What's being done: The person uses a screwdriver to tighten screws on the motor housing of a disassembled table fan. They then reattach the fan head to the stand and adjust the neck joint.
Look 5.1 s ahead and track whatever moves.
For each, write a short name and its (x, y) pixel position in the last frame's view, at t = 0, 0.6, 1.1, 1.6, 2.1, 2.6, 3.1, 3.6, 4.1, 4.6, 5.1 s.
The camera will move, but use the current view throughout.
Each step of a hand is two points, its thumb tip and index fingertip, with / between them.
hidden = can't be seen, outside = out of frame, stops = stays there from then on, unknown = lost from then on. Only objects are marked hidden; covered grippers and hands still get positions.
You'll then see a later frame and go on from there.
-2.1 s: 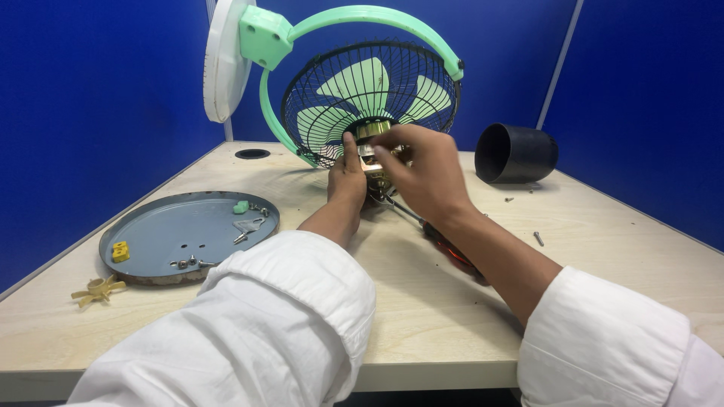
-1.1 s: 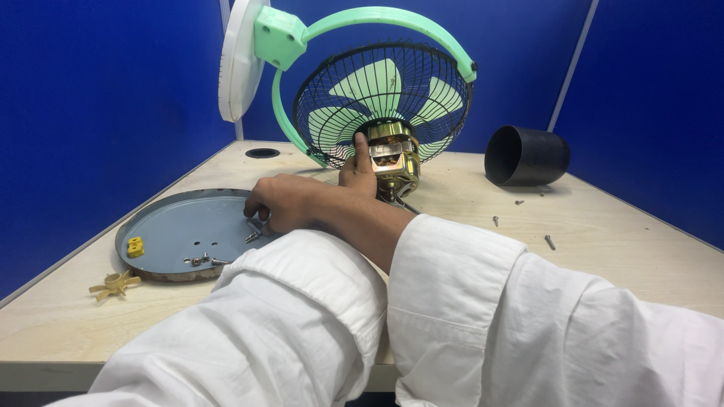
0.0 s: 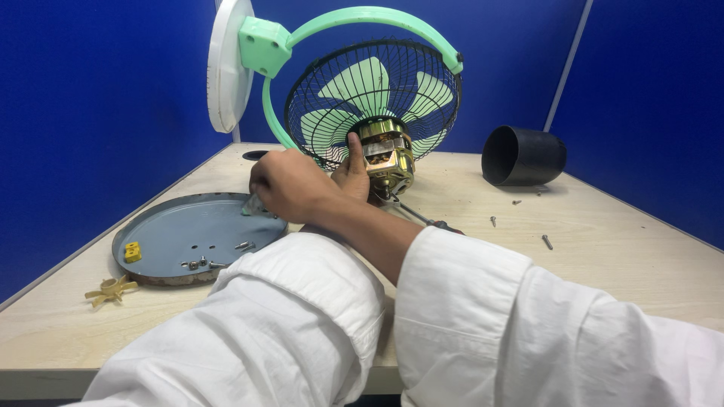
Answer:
mint green table fan: (362, 107) (364, 101) (367, 95) (365, 92) (362, 96) stops
small silver metal plate: (255, 206) (398, 134) (399, 135) (394, 143) (396, 153) stops
left hand: (350, 139)/(365, 159) (345, 124)/(380, 142) (394, 140)/(371, 127) (380, 133)/(373, 124) (393, 157)/(369, 130) (393, 153)/(369, 128) (396, 151)/(372, 128) (397, 152)/(369, 128) (338, 140)/(353, 128) (388, 157)/(360, 134) (388, 158)/(360, 135)
right hand: (258, 192)/(258, 192) (413, 132)/(403, 127) (412, 126)/(403, 118) (404, 140)/(414, 137) (408, 147)/(412, 146) (397, 145)/(413, 139) (400, 145)/(411, 135) (478, 181)/(481, 178) (293, 187)/(290, 179) (279, 218)/(274, 207) (275, 214)/(276, 204)

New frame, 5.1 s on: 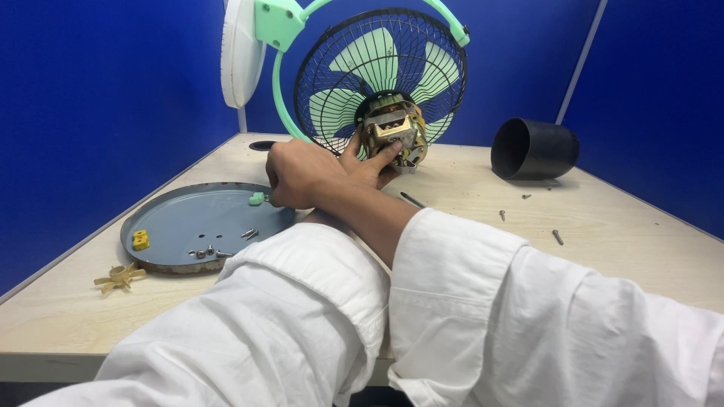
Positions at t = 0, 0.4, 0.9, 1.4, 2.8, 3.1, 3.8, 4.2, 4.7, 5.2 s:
small silver screw: (271, 198) (370, 107) (391, 139) (395, 142) hidden hidden hidden hidden hidden hidden
right hand: (283, 202)/(284, 191) (375, 112)/(375, 103) (396, 143)/(401, 137) (399, 142)/(401, 134) (399, 145)/(406, 143) (400, 147)/(408, 147) (399, 147)/(407, 147) (401, 147)/(408, 145) (399, 148)/(405, 142) (404, 146)/(409, 146)

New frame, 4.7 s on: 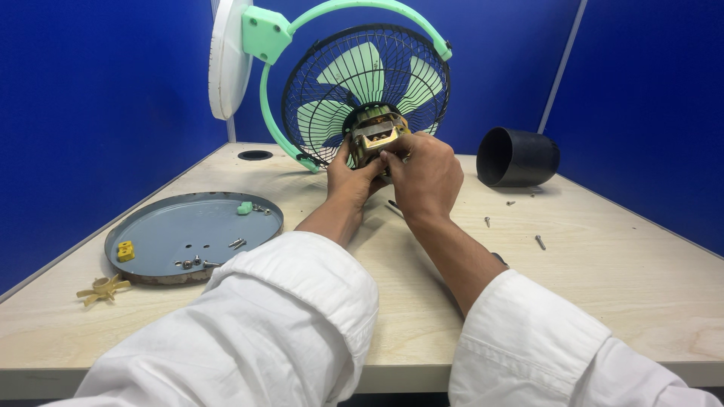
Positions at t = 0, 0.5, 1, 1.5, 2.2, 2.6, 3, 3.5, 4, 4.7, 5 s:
red and black screwdriver: (394, 205) (394, 205) (394, 205) (394, 205) (394, 205) (394, 205) (394, 205) (449, 243) (450, 227) (432, 229) (431, 229)
left hand: (389, 156)/(361, 131) (391, 156)/(358, 132) (389, 158)/(354, 133) (389, 158)/(354, 133) (385, 146)/(362, 131) (384, 148)/(363, 129) (385, 147)/(360, 132) (384, 145)/(356, 132) (377, 146)/(348, 132) stops
right hand: (385, 155)/(391, 149) (389, 153)/(395, 154) (385, 156)/(387, 151) (385, 154)/(392, 155) (390, 153)/(394, 154) (391, 152)/(400, 158) (392, 152)/(395, 155) (418, 238)/(442, 220) (423, 196)/(433, 206) (403, 198)/(418, 209) (404, 196)/(417, 210)

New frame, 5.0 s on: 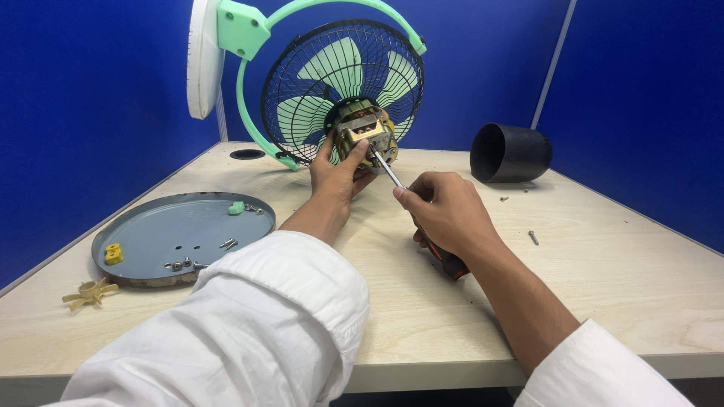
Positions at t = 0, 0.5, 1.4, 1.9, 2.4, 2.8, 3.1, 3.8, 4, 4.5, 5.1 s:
right hand: (396, 192)/(409, 206) (402, 172)/(388, 192) (379, 195)/(411, 203) (393, 190)/(399, 221) (385, 206)/(397, 215) (395, 193)/(395, 220) (386, 220)/(401, 216) (387, 223)/(405, 228) (394, 214)/(410, 223) (390, 224)/(416, 225) (390, 214)/(419, 229)

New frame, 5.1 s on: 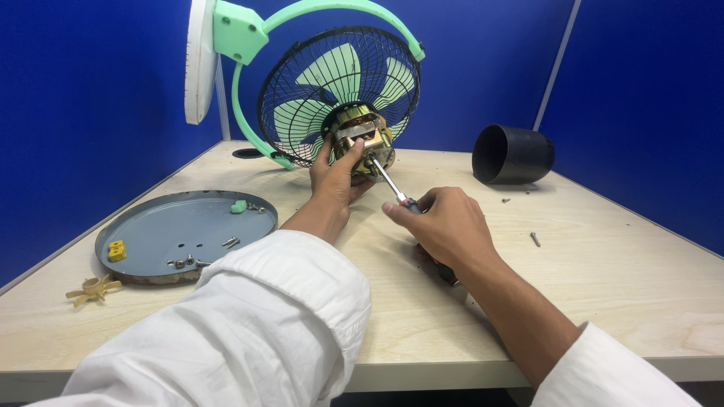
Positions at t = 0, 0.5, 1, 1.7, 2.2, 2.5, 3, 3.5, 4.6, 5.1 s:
right hand: (390, 215)/(419, 231) (402, 197)/(408, 222) (398, 213)/(420, 230) (398, 212)/(420, 228) (398, 221)/(425, 222) (400, 213)/(423, 229) (400, 197)/(413, 232) (396, 215)/(420, 225) (407, 195)/(404, 217) (394, 214)/(410, 226)

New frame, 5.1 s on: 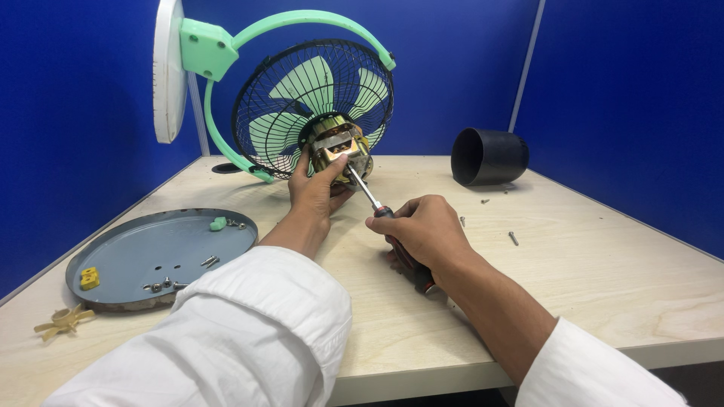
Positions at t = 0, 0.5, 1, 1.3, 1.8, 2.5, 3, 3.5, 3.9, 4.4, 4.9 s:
left hand: (347, 160)/(312, 144) (348, 162)/(313, 142) (348, 162)/(315, 143) (343, 156)/(312, 143) (337, 153)/(310, 143) (340, 154)/(312, 142) (340, 155)/(312, 144) (339, 155)/(308, 145) (338, 155)/(312, 142) (339, 157)/(311, 145) (334, 151)/(308, 143)
right hand: (372, 225)/(389, 235) (375, 204)/(367, 238) (373, 226)/(384, 245) (365, 214)/(384, 246) (374, 189)/(351, 217) (366, 224)/(379, 240) (372, 215)/(389, 246) (376, 227)/(396, 241) (372, 219)/(390, 241) (364, 237)/(385, 238) (367, 221)/(378, 237)

